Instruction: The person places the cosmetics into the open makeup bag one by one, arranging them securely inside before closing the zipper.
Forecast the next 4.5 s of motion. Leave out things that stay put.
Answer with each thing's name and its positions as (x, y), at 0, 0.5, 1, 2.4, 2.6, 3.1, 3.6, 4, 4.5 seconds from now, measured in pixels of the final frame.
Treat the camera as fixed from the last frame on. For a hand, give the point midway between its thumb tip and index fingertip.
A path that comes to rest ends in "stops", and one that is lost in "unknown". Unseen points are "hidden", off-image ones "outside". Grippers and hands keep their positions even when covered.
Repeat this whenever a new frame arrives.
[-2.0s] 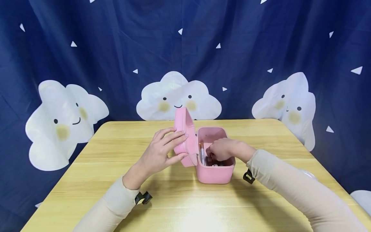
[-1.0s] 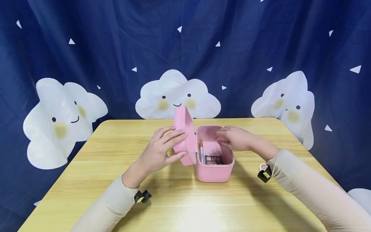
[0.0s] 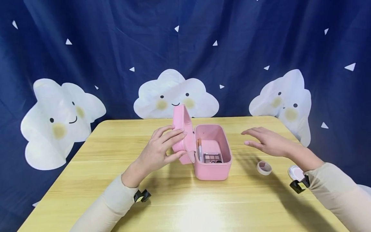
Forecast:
round lavender powder compact: (298, 175) (298, 175) (298, 175) (286, 160) (280, 156) (261, 147) (245, 140) (233, 137) (221, 135)
right hand: (244, 139) (266, 151) (283, 168) (280, 162) (275, 157) (255, 147) (238, 140) (228, 137) (216, 135)

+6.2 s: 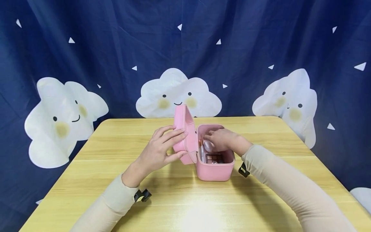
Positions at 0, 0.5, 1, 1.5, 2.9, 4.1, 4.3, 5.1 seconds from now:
small round white concealer palette: (267, 169) (267, 169) (267, 169) (267, 169) (267, 168) (251, 149) (246, 145) (225, 141)
right hand: (207, 145) (208, 142) (217, 137) (229, 138) (259, 170) (247, 151) (241, 147) (222, 143)

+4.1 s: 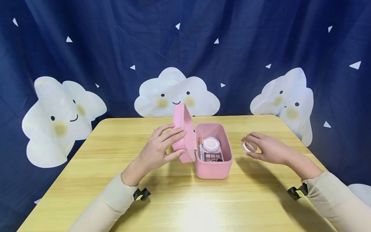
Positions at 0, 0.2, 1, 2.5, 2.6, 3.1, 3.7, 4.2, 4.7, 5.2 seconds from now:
small round white concealer palette: (249, 146) (244, 143) (224, 139) (212, 154) stops
left hand: (184, 142) (184, 143) (184, 143) (183, 143) (183, 143) (183, 143) (183, 142) (189, 139) (198, 138) (209, 139)
right hand: (245, 149) (239, 145) (221, 141) (211, 156) (211, 156) (209, 153) (216, 148) (223, 153) (226, 161) (228, 161)

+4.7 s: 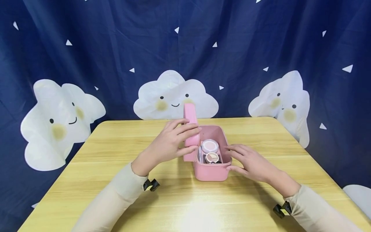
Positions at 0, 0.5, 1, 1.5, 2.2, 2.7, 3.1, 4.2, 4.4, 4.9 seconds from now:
left hand: (198, 140) (208, 140) (218, 143) (227, 150) (233, 156) (212, 145) (193, 144) (192, 156) stops
right hand: (226, 162) (227, 162) (228, 162) (228, 162) (237, 153) (230, 150) (223, 154) stops

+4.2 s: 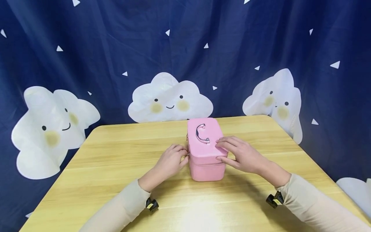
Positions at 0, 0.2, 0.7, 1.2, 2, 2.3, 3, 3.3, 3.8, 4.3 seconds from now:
pink makeup case: (206, 150) (206, 150) (206, 149) (206, 150) (207, 149) (206, 149) (203, 151) (200, 151) (200, 151) (197, 151)
left hand: (186, 157) (185, 156) (186, 157) (185, 156) (189, 168) (190, 170) (191, 172) (192, 172) (188, 171) (180, 166)
right hand: (217, 154) (216, 153) (216, 154) (216, 153) (215, 153) (215, 153) (208, 156) (204, 155) (209, 159) (203, 159)

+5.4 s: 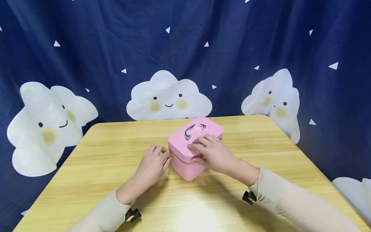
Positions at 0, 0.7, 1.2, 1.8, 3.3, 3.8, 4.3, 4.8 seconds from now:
left hand: (169, 160) (169, 160) (166, 158) (165, 156) (162, 159) stops
right hand: (190, 155) (184, 153) (206, 143) (210, 142) (205, 151) (203, 151) (199, 147) (195, 145)

